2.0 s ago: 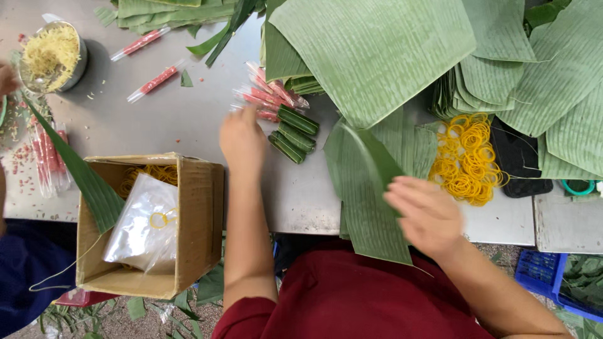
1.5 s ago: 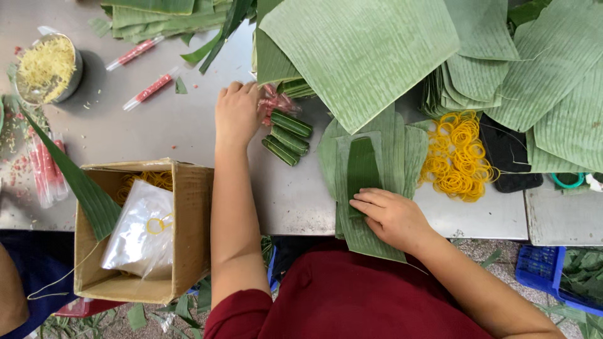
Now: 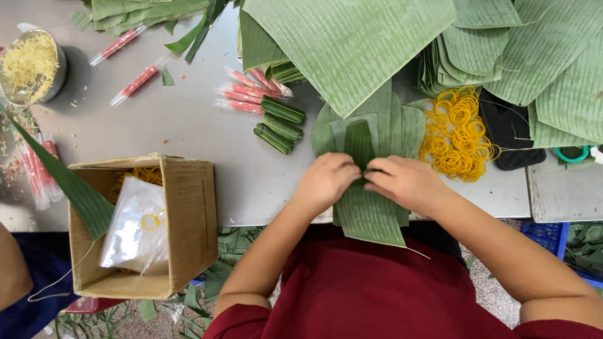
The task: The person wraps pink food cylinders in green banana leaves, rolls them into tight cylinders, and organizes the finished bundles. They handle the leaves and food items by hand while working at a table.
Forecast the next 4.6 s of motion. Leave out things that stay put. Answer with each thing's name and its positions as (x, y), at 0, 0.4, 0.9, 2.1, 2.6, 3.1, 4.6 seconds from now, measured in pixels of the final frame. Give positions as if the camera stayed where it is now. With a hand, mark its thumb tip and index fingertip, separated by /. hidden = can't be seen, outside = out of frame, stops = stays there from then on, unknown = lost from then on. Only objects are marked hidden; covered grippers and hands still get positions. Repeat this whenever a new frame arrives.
dark green banana leaf strip: (358, 147) (357, 144) (353, 141) (358, 181) (358, 167) hidden hidden
banana leaf wrapper with a loose fibre: (368, 204) (368, 204) (371, 199) (363, 171) (362, 172) (360, 166) (358, 178)
left hand: (357, 180)/(356, 172) (355, 174)/(352, 163) (358, 203)/(357, 192) (351, 188)/(348, 177) (351, 172)/(347, 161) (351, 160)/(346, 148) (357, 190)/(359, 162)
right hand: (368, 188)/(368, 177) (369, 178)/(364, 165) (372, 163)/(361, 147) (367, 189)/(366, 176) (366, 175)/(365, 159) (369, 167)/(364, 151) (371, 184)/(364, 154)

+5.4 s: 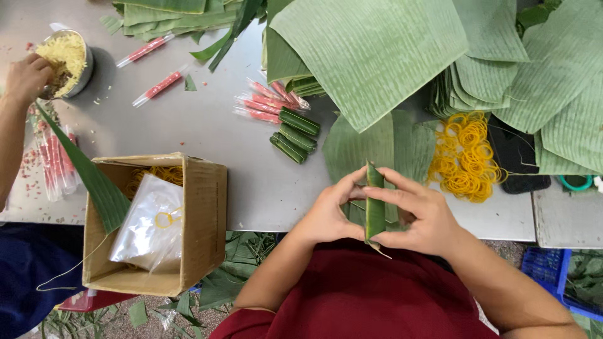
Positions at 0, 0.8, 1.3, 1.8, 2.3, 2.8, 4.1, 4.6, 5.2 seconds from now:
banana leaf wrapper with a loose fibre: (375, 204) (380, 221) (382, 215) (396, 219) (383, 205) (381, 207) (372, 193) (377, 189) (309, 164)
rounded banana leaf piece: (356, 153) (356, 153) (356, 153) (356, 153) (356, 153) (356, 153) (341, 168) (330, 181) (330, 181)
yellow rubber band: hidden hidden hidden hidden hidden (399, 186) (396, 185) (382, 196) (311, 164)
left hand: (373, 243)/(370, 166) (368, 222)/(389, 194) (377, 227)/(388, 191) (385, 240)/(399, 190) (393, 235)/(375, 173) (379, 243)/(388, 176) (386, 204)/(360, 167) (390, 222)/(371, 158) (330, 188)/(300, 135)
right hand: (381, 239)/(375, 192) (371, 225)/(366, 210) (376, 221)/(375, 202) (403, 201)/(396, 197) (437, 147)/(442, 141) (406, 191)/(404, 187) (407, 188)/(391, 163) (387, 218)/(376, 189) (376, 141)/(365, 145)

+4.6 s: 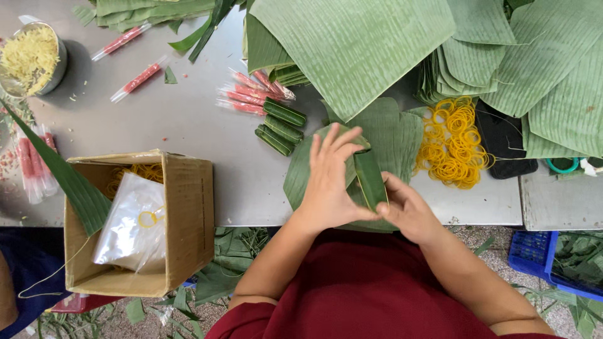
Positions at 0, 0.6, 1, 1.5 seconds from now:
banana leaf wrapper with a loose fibre: (370, 180) (301, 156) (284, 131) hidden
large pale banana leaf sheet: (351, 42) (351, 42) (352, 54) (344, 90)
yellow rubber band: (375, 186) (303, 156) hidden hidden
left hand: (384, 212)/(363, 148) (322, 180)/(290, 127) (298, 140)/(264, 117) (292, 136)/(293, 127)
right hand: (381, 208)/(369, 179) (368, 130)/(357, 135) (362, 121)/(366, 141) (394, 128)/(386, 140)

